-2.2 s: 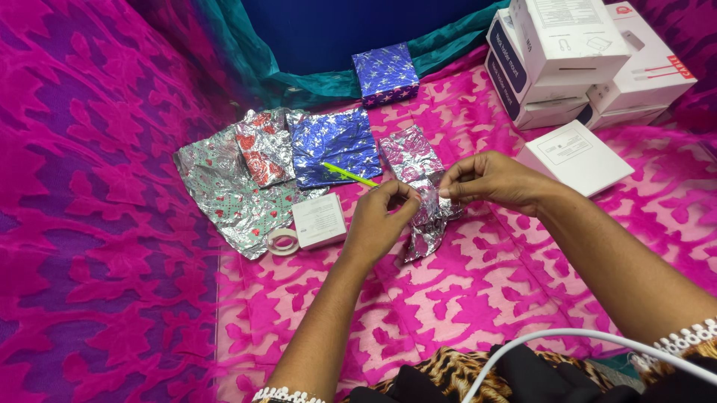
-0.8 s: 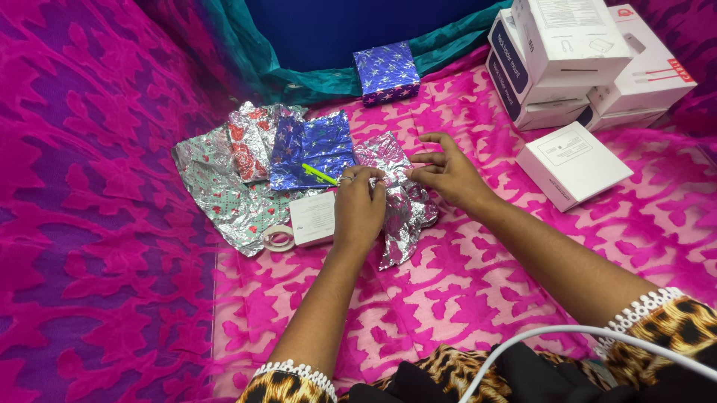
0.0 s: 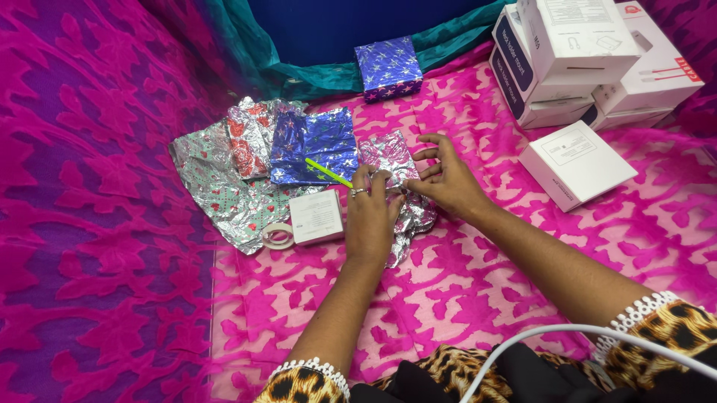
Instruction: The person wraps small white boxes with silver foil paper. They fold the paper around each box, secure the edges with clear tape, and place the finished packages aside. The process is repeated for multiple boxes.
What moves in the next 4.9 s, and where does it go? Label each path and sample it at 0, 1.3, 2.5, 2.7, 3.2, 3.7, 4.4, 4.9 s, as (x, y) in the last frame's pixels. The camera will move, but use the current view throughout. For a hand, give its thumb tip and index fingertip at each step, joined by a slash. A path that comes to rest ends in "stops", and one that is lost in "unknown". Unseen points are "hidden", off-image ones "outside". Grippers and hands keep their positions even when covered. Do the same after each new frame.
left hand: (402, 201)/(385, 176) (397, 200)/(385, 176) (395, 202)/(384, 179) (395, 202)/(383, 179) (398, 203)/(384, 179) (397, 204)/(384, 179) (390, 212)/(378, 175) (373, 194)/(367, 172)
right hand: (407, 185)/(422, 138) (404, 201)/(423, 147) (397, 198)/(407, 198) (397, 197)/(408, 198) (409, 193)/(429, 183) (400, 202)/(410, 163) (391, 204)/(392, 164) (394, 186)/(399, 161)

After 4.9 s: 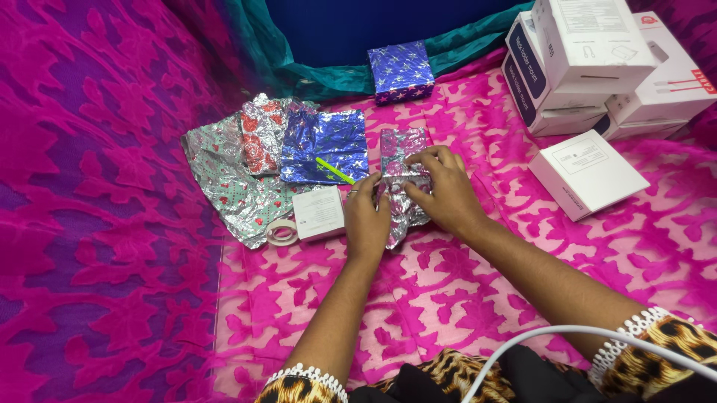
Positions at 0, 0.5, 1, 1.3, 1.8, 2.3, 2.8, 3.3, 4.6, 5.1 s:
left hand: (383, 195)/(377, 173) (388, 194)/(381, 190) (394, 224)/(392, 216) (401, 231)/(400, 221) (392, 226)/(382, 217) (384, 225)/(382, 218) (384, 213)/(386, 208) (404, 213)/(394, 207) (403, 220)/(397, 219) (406, 223)/(399, 222)
right hand: (404, 187)/(410, 163) (402, 192)/(405, 164) (399, 193)/(395, 167) (398, 192)/(395, 167) (402, 192)/(394, 168) (408, 193)/(403, 166) (400, 261)/(410, 220) (420, 214)/(422, 196) (419, 228)/(416, 202) (417, 216)/(421, 195)

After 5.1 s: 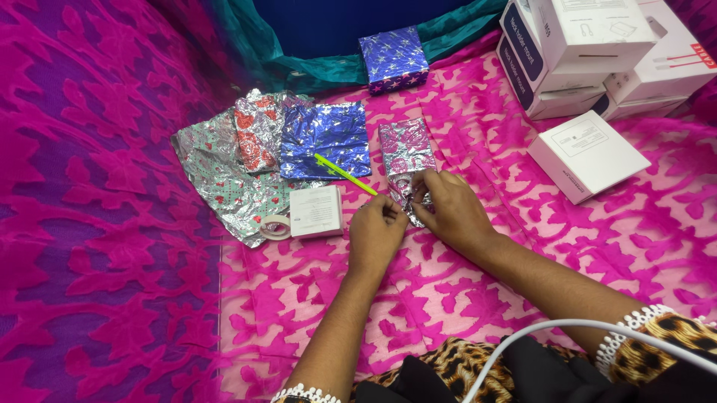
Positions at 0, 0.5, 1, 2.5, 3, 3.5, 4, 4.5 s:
left hand: (404, 213)/(397, 212) (408, 203)/(389, 210) (397, 197)/(383, 192) (444, 225)/(412, 191) (456, 233)/(423, 195) (460, 237)/(430, 197) (438, 219)/(432, 212) (368, 220)/(369, 212)
right hand: (415, 205)/(418, 184) (421, 213)/(420, 196) (417, 173)/(412, 148) (406, 183)/(400, 161) (393, 188)/(399, 164) (404, 187)/(404, 163) (412, 185)/(405, 159) (408, 186)/(398, 158)

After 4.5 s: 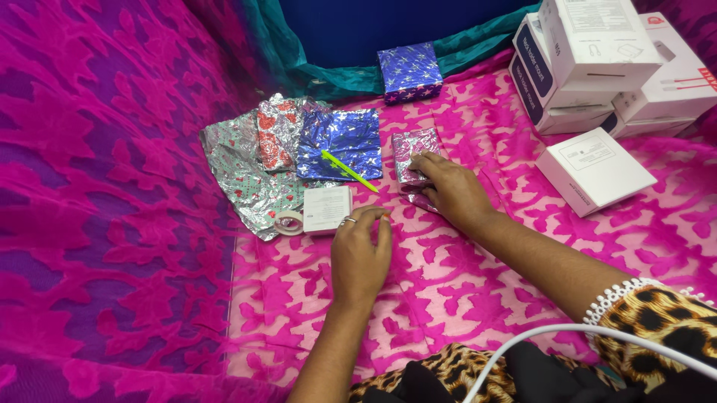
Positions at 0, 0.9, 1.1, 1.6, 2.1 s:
neon green pen: (350, 171) (340, 175) (339, 172) (337, 170) (328, 151)
roll of tape: (289, 223) (287, 224) (290, 221) (306, 230) (318, 233)
small white box: (327, 209) (327, 209) (327, 209) (341, 209) (344, 207)
left hand: (383, 219)/(384, 212) (301, 237)/(283, 213) (292, 237)/(281, 207) (313, 231)/(304, 224) (328, 219)/(319, 214)
right hand: (422, 191)/(414, 164) (381, 190)/(376, 183) (371, 195)/(370, 194) (370, 190)/(366, 188) (364, 179)/(359, 163)

